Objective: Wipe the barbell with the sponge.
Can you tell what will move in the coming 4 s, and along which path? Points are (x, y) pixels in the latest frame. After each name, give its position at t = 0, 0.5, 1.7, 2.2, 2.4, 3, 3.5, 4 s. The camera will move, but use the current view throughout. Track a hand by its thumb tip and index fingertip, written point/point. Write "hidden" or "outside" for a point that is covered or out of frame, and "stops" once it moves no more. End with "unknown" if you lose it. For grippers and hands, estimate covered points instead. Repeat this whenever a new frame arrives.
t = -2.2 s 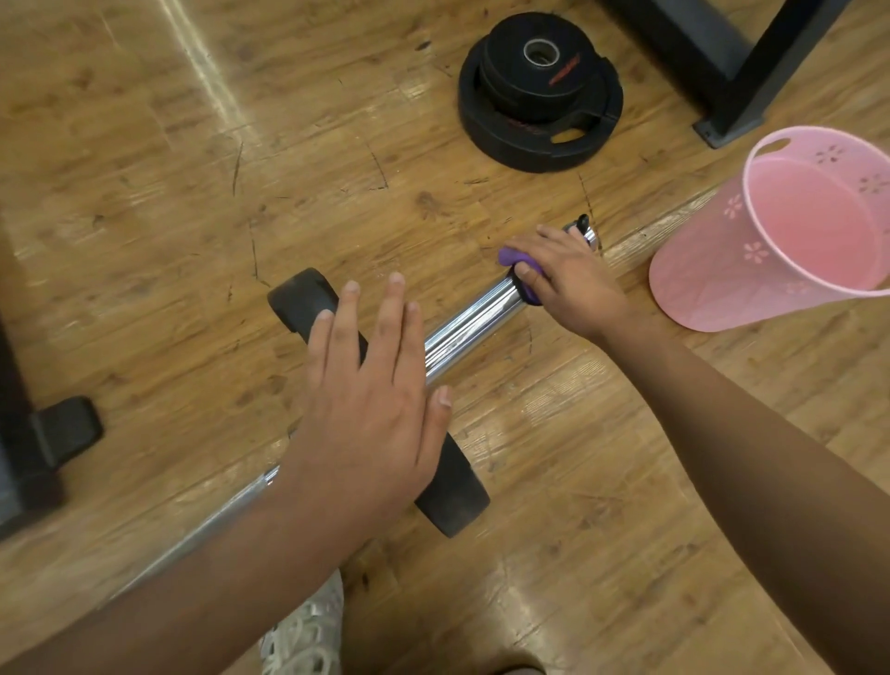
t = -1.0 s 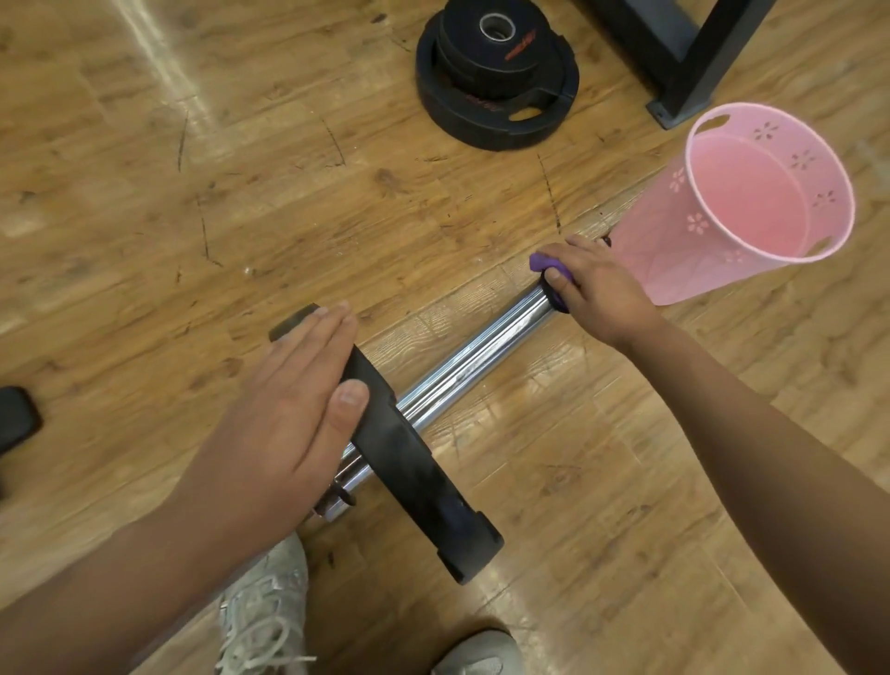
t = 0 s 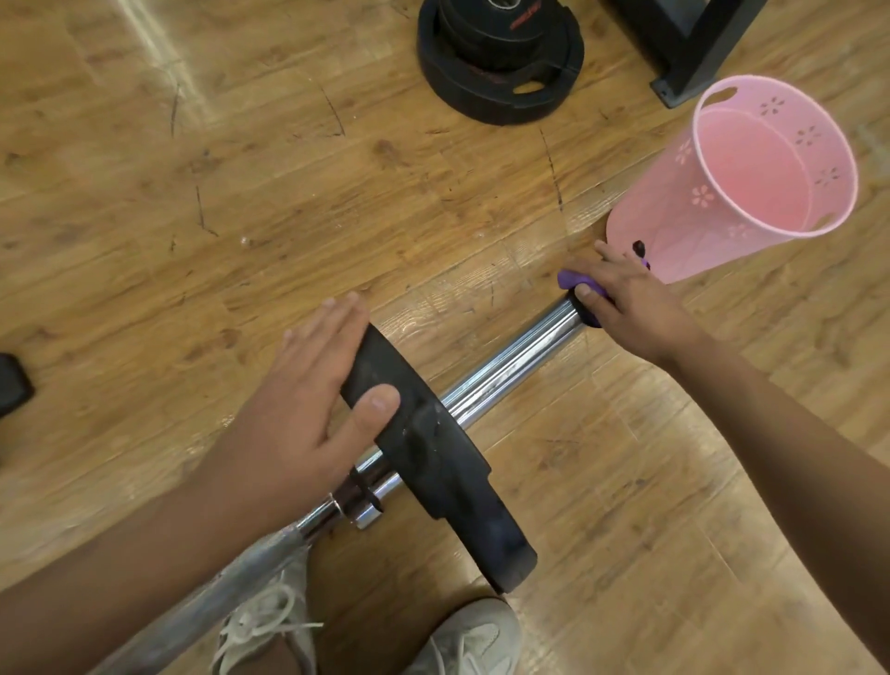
purple and black sponge: (583, 291) (591, 299) (505, 227) (502, 179) (479, 177) (414, 159) outside hidden
barbell with black plates: (414, 438) (440, 465) (350, 369) (327, 317) (317, 302) (286, 261) outside outside
left hand: (389, 383)/(369, 298) (484, 542)/(478, 409) (426, 375)/(406, 278) (398, 365)/(395, 288) (361, 316)/(359, 244) (270, 218)/(272, 164) outside unknown
right hand: (580, 283)/(566, 270) (593, 297)/(580, 283) (507, 231)/(499, 206) (506, 180)/(501, 158) (481, 177)/(476, 155) (422, 160)/(418, 132) outside unknown

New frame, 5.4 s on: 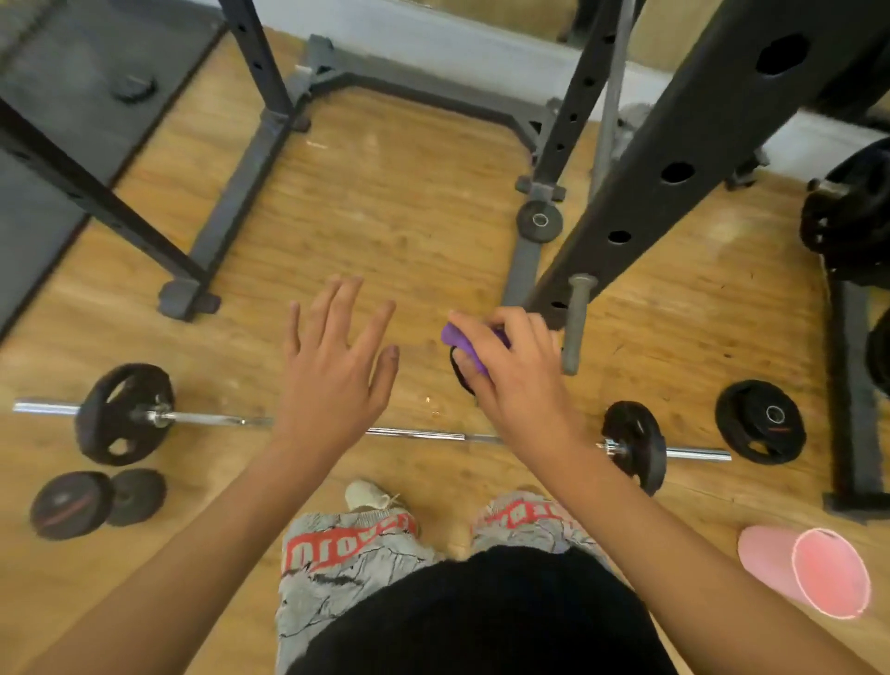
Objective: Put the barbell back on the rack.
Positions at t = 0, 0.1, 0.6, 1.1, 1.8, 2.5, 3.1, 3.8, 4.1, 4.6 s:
purple and black sponge: (466, 347) (430, 315) (400, 151) (444, 8) outside outside outside outside outside outside
left hand: (384, 340)/(378, 300) (358, 309)/(353, 269) (319, 122)/(316, 92) outside outside outside outside outside outside outside
right hand: (459, 348)/(457, 313) (425, 311)/(424, 282) (398, 146)/(397, 123) (446, 0)/outside outside outside outside outside outside outside

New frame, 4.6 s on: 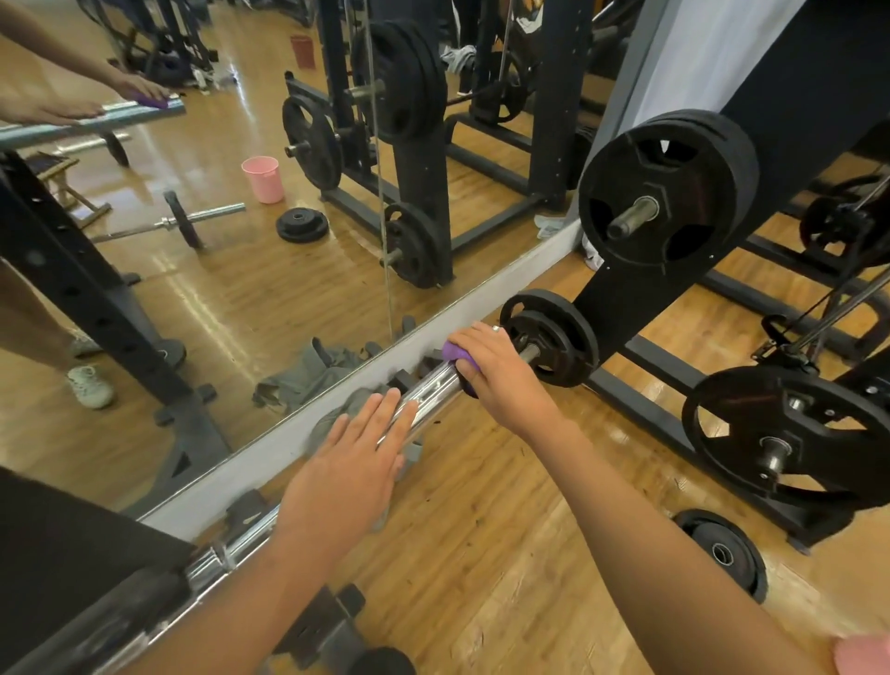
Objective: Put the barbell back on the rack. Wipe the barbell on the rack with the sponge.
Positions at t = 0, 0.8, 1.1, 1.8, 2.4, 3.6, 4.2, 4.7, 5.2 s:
purple and black sponge: (460, 359) (454, 356) (450, 351) (463, 361) (456, 363) (453, 344) (447, 347) (449, 359) (459, 353)
bare chrome barbell: (243, 546) (255, 549) (262, 556) (242, 573) (253, 565) (248, 573) (253, 573) stops
left hand: (395, 454)/(400, 401) (395, 448)/(404, 393) (393, 448)/(401, 394) (394, 462)/(400, 398) (391, 481)/(406, 417) (374, 451)/(367, 410) (373, 455)/(367, 403) (368, 471)/(371, 407) (391, 494)/(384, 421)
right hand: (458, 358)/(450, 339) (451, 354)/(442, 341) (446, 346)/(437, 338) (462, 360)/(448, 336) (455, 364)/(444, 341) (453, 344)/(441, 333) (444, 343)/(439, 345) (450, 361)/(440, 341) (460, 353)/(450, 333)

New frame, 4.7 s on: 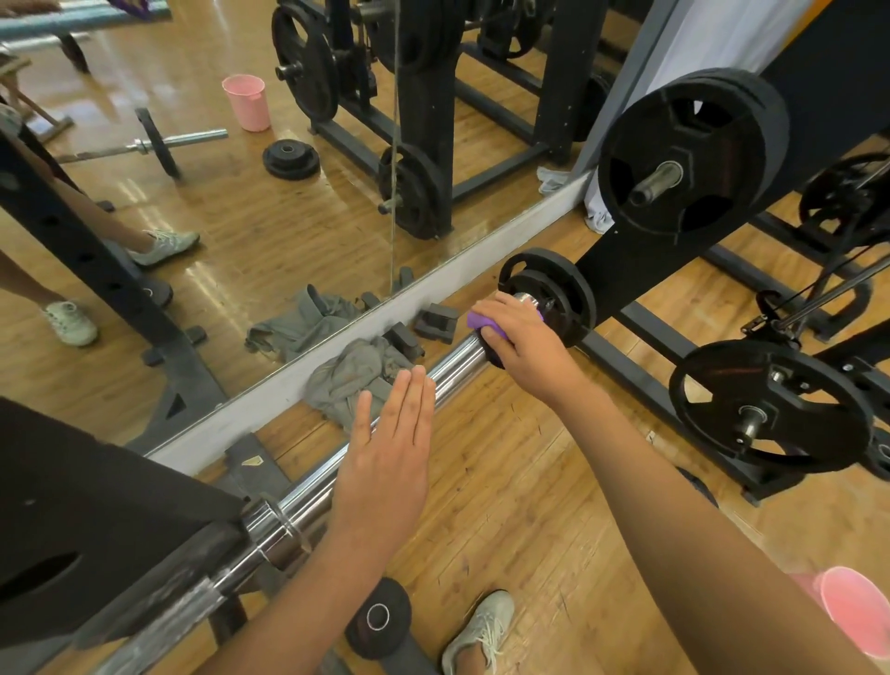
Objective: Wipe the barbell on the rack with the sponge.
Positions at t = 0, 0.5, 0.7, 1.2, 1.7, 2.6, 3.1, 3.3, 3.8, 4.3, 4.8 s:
purple and black sponge: (485, 327) (495, 321) (487, 325) (492, 324) (496, 319) (467, 343) (475, 331) (462, 349) (459, 341) (445, 360) (442, 358)
bare chrome barbell: (285, 518) (285, 523) (281, 525) (280, 526) (282, 522) (265, 531) (273, 529) (264, 520) (263, 521) (265, 517) (267, 515)
left hand: (412, 435)/(416, 374) (431, 456)/(430, 389) (417, 398)/(403, 346) (426, 413)/(414, 362) (437, 435)/(429, 376) (396, 424)/(335, 371) (402, 434)/(346, 377) (396, 424)/(348, 371) (397, 428)/(352, 380) stops
right hand: (487, 329)/(475, 308) (497, 322)/(485, 300) (491, 325)/(479, 308) (494, 329)/(483, 302) (498, 322)/(487, 297) (466, 344)/(457, 321) (475, 333)/(462, 316) (464, 347)/(451, 326) (462, 336)/(446, 331) (447, 353)/(434, 342) (442, 355)/(428, 340)

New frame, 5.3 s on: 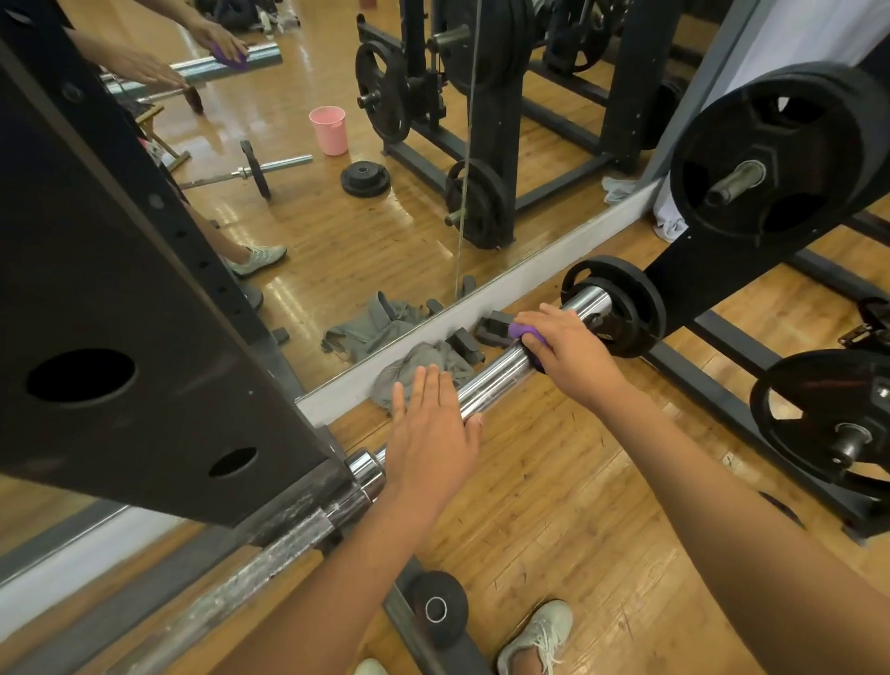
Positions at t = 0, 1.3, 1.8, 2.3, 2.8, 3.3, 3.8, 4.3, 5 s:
purple and black sponge: (526, 335) (522, 334) (520, 350) (513, 338) stops
left hand: (478, 404)/(442, 360) (470, 386)/(441, 356) (474, 408)/(446, 369) (478, 416)/(450, 370) (484, 430)/(453, 375) (496, 443)/(462, 385) (497, 463)/(472, 405) (458, 403)/(424, 361) (470, 428)/(438, 380)
right hand: (526, 334)/(514, 321) (524, 330)/(511, 327) (521, 351)/(509, 329) (510, 335)/(500, 334) (509, 343)/(497, 337) (512, 339)/(501, 333) (516, 343)/(502, 333) (521, 337)/(508, 331) (512, 342)/(499, 335)

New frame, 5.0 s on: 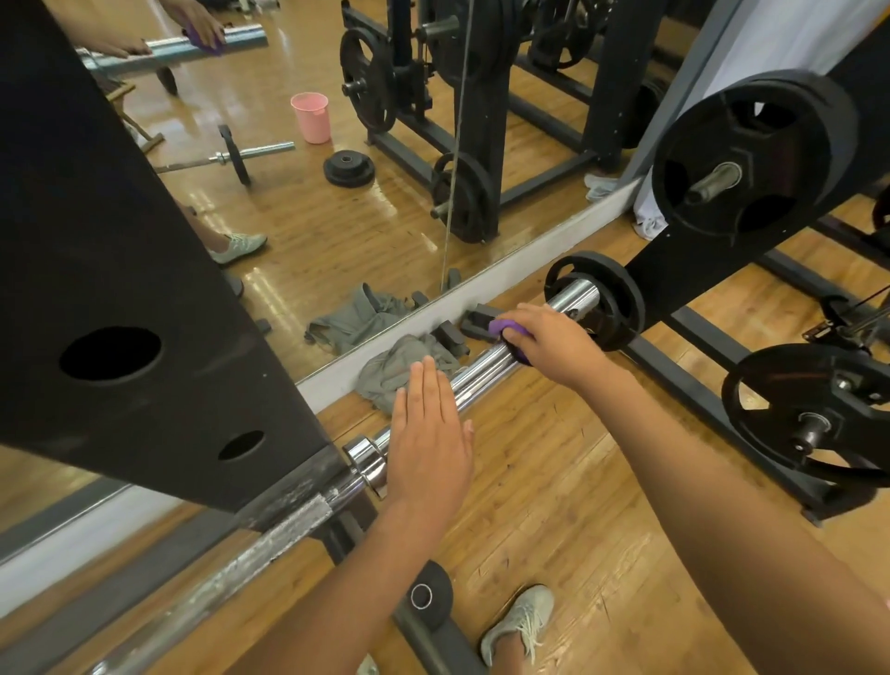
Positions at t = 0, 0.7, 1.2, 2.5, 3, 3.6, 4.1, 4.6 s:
purple and black sponge: (508, 333) (505, 333) (496, 348) (493, 359) (487, 364) (487, 360) (484, 359) (475, 367)
left hand: (466, 415)/(433, 368) (453, 402)/(412, 356) (450, 413)/(412, 368) (449, 424)/(418, 375) (449, 424)/(418, 373) (456, 423)/(419, 376) (458, 432)/(426, 369) (473, 455)/(433, 390)
right hand: (505, 332)/(492, 326) (504, 334)/(493, 326) (499, 345)/(487, 330) (493, 366)/(491, 338) (489, 376)/(485, 344) (486, 372)/(482, 341) (487, 363)/(479, 339) (476, 373)/(470, 343)

